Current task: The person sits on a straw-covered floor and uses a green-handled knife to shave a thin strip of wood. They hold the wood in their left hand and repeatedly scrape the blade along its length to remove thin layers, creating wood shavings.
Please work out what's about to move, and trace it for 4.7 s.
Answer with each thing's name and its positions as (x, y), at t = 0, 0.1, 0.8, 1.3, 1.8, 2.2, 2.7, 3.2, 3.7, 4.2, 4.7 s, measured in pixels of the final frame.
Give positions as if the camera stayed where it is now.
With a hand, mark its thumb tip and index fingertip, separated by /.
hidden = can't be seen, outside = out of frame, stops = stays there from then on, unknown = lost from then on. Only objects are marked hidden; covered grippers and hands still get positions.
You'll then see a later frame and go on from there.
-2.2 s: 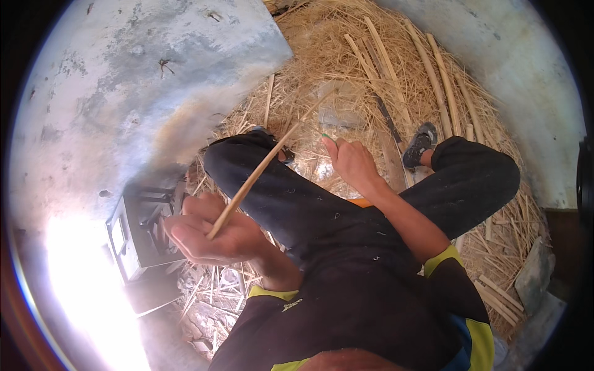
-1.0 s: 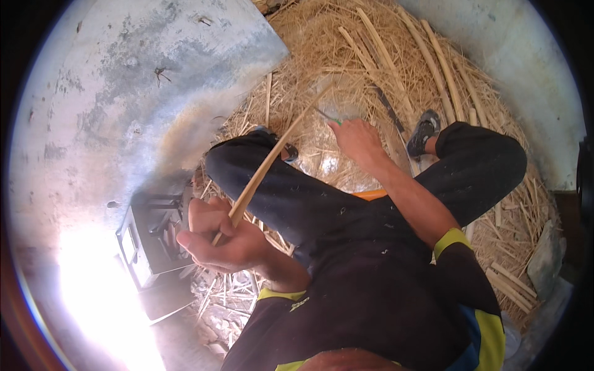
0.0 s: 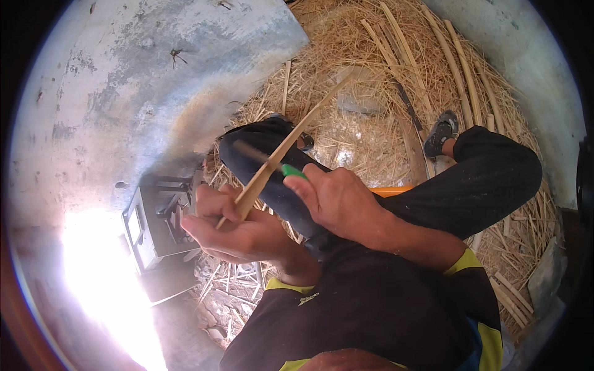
thin wooden strip: (281, 151) (280, 149) (279, 149) (289, 143) (299, 143) (299, 145) (296, 153) (291, 149) (299, 146) (300, 145) (294, 145)
green-handled knife: (282, 168) (278, 179) (308, 149) (318, 137) (325, 130) (349, 130) (332, 150) (297, 151) (307, 161) (338, 141) (359, 123)
left hand: (209, 198)/(173, 206) (208, 195)/(173, 204) (186, 223)/(154, 205) (187, 221)/(174, 196) (204, 215)/(185, 196) (190, 228)/(227, 208) (204, 226)/(220, 209) (197, 223)/(233, 209) (197, 224)/(247, 222) (199, 231)/(245, 213) (200, 231)/(242, 206)
right hand: (293, 182)/(314, 184) (292, 185)/(317, 185) (309, 167)/(327, 173) (317, 152)/(329, 162) (329, 140)/(342, 151) (348, 140)/(365, 154) (343, 160)/(350, 171) (314, 160)/(333, 165) (326, 163)/(340, 172) (337, 144)/(345, 156) (352, 131)/(362, 142)

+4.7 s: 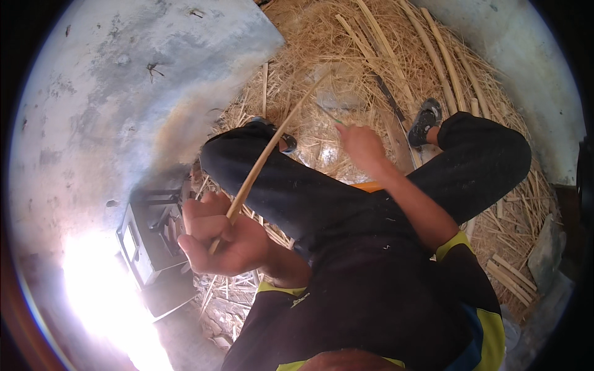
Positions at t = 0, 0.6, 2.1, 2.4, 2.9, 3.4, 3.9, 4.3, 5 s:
thin wooden strip: (265, 156) (289, 163) (268, 156) (256, 159) (261, 159) (255, 160) (254, 163) (257, 161) (256, 153)
green-handled knife: (337, 122) (318, 161) hidden (325, 124) (275, 177) (266, 177) (263, 178) (262, 180) (277, 161)
left hand: (183, 249)/(220, 221) (227, 265)/(266, 250) (195, 254)/(213, 243) (173, 252)/(216, 230) (181, 244)/(225, 232) (182, 242)/(223, 232) (186, 239)/(227, 224) (184, 235)/(225, 219) (175, 231)/(222, 213)
right hand: (330, 131)/(342, 140) (321, 168)/(335, 176) (312, 139)/(327, 150) (326, 127)/(340, 143) (287, 178)/(305, 184) (275, 190)/(300, 188) (270, 187)/(296, 182) (273, 184)/(297, 181) (284, 171)/(305, 174)

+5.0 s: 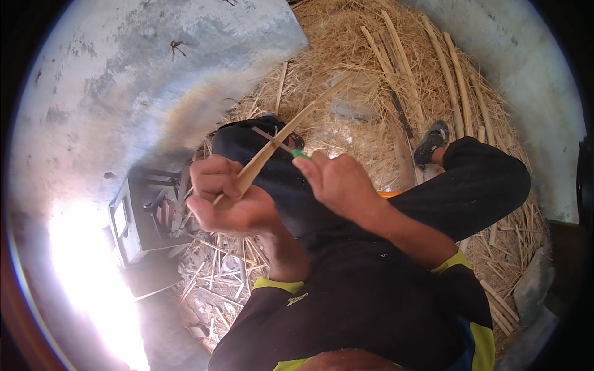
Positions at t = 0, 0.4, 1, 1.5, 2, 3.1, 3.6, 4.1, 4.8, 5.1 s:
green-handled knife: (293, 152) (289, 150) (311, 138) (319, 127) (354, 117) (315, 124) (314, 108) (317, 95) (285, 164) (287, 166)
left hand: (185, 202)/(236, 192) (187, 201)/(236, 193) (191, 203)/(241, 190) (191, 201)/(239, 192) (192, 203)/(236, 196) (199, 206)/(238, 199) (193, 193)/(228, 191) (210, 185)/(244, 181) (201, 188)/(251, 178) (197, 188)/(238, 180)
right hand: (300, 162)/(318, 170) (299, 158)/(321, 160) (311, 149)/(326, 157) (320, 135)/(337, 147) (353, 125)/(362, 134) (321, 121)/(338, 132) (317, 121)/(335, 132) (319, 103)/(330, 123) (296, 176)/(311, 177) (301, 175)/(315, 175)

